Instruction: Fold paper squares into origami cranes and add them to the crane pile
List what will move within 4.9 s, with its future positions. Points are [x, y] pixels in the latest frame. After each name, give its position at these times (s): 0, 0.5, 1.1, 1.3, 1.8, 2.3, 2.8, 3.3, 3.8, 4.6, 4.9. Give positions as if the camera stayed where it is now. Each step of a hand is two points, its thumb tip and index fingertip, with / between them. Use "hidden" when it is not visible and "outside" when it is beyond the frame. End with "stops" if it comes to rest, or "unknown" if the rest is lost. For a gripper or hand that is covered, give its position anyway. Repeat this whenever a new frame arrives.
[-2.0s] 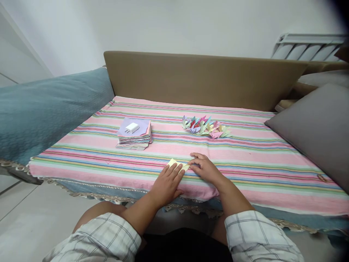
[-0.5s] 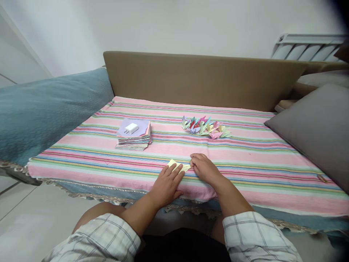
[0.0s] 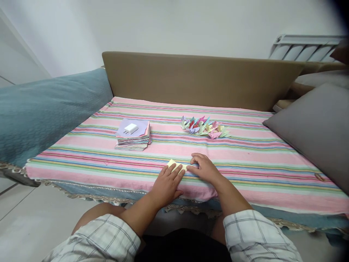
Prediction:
right hand: [189, 167]/[190, 165] [191, 166]/[191, 163] [182, 181]/[175, 164] [185, 180]/[180, 162] [188, 177]/[183, 162] [188, 184]/[186, 170] [180, 182]/[179, 164] [181, 178]/[179, 161] [181, 176]/[179, 161] [182, 172]/[181, 158] [185, 170]/[182, 156]

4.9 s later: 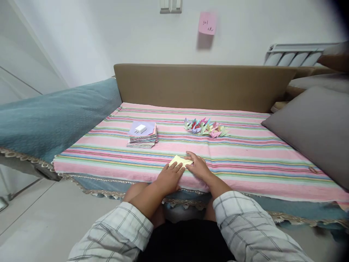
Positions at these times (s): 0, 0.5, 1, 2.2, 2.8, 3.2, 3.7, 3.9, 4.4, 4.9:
left hand: [178, 188]/[186, 169] [182, 187]/[185, 168] [183, 185]/[183, 167] [177, 179]/[182, 164] [169, 176]/[171, 167] [184, 183]/[185, 164] [182, 183]/[185, 165] [182, 182]/[185, 165] [182, 184]/[186, 166] [182, 179]/[187, 167]
right hand: [188, 164]/[186, 152] [199, 160]/[194, 151] [179, 176]/[179, 160] [184, 166]/[181, 156] [185, 166]/[181, 156] [185, 166]/[181, 156] [190, 170]/[189, 157] [186, 176]/[184, 163] [192, 172]/[193, 162] [172, 179]/[173, 160]

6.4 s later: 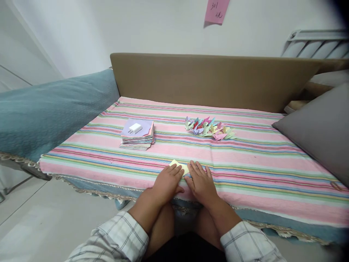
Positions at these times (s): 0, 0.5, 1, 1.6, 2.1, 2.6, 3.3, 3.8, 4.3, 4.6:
pale yellow origami paper: [180, 167] [183, 165] [186, 176] [181, 169] stops
left hand: [182, 190]/[186, 171] [177, 175]/[183, 167] [184, 168]/[186, 165] [179, 168]/[179, 150] [169, 170]/[172, 163] [170, 171]/[174, 164] [172, 171]/[176, 163] [177, 170]/[179, 171] [177, 171]/[180, 173] [184, 178]/[183, 171]
right hand: [186, 176]/[187, 164] [201, 170]/[200, 159] [195, 167]/[203, 154] [189, 170]/[186, 168] [189, 171]/[186, 170] [188, 171]/[185, 170] [188, 171]/[186, 171] [188, 171]/[185, 166] stops

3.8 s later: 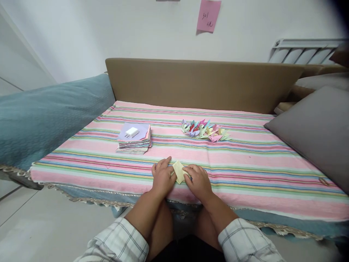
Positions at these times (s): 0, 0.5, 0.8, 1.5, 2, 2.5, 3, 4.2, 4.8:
left hand: [175, 174]/[176, 175] [175, 174]/[178, 176] [182, 181]/[181, 175] [181, 181]/[179, 181] [180, 182]/[180, 172] [184, 185]/[182, 172] [182, 185]/[182, 175] [186, 185]/[183, 168] [188, 186]/[186, 173]

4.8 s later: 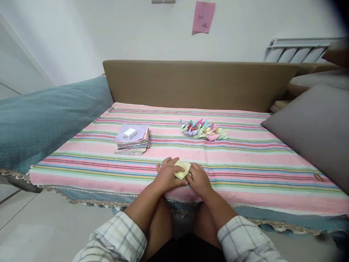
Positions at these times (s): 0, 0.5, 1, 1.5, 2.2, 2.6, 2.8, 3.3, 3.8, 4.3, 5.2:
left hand: [186, 185]/[185, 172] [187, 181]/[184, 167] [188, 179]/[187, 172] [189, 181]/[187, 170] [186, 181]/[184, 171] [184, 187]/[182, 166] [184, 186]/[182, 165] [185, 181]/[183, 167] [189, 180]/[187, 174] [185, 177]/[183, 175] [178, 172]/[175, 176]
right hand: [188, 173]/[183, 169] [188, 173]/[185, 171] [199, 163]/[193, 160] [194, 168]/[192, 166] [196, 168]/[191, 167] [186, 173]/[184, 173] [186, 175]/[184, 172] [186, 175]/[185, 173] [199, 167]/[194, 162] [191, 176]/[189, 175] [187, 173]/[188, 176]

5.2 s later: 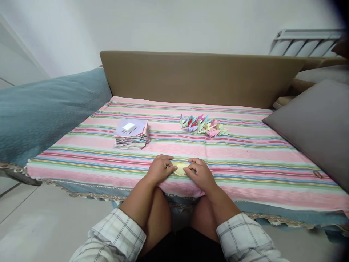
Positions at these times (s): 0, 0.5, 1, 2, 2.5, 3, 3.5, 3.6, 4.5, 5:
pale yellow origami paper: [180, 169] [179, 169] [177, 170] [176, 171] [175, 170] [184, 170] [184, 168] [183, 168] [186, 167] [188, 168]
left hand: [177, 168]/[173, 171] [174, 169]/[169, 170] [175, 165]/[176, 164] [172, 168]/[177, 167] [170, 166]/[173, 162] [175, 169]/[181, 158] [180, 164]/[180, 164] [180, 163]/[179, 163] [188, 179]/[186, 170] [189, 175]/[188, 170]
right hand: [186, 168]/[187, 171] [185, 170]/[187, 173] [184, 170]/[179, 166] [183, 170]/[179, 166] [184, 170]/[179, 165] [192, 171]/[192, 162] [186, 170]/[183, 168] [187, 171]/[183, 168] [190, 167]/[187, 167] [192, 165]/[191, 166]

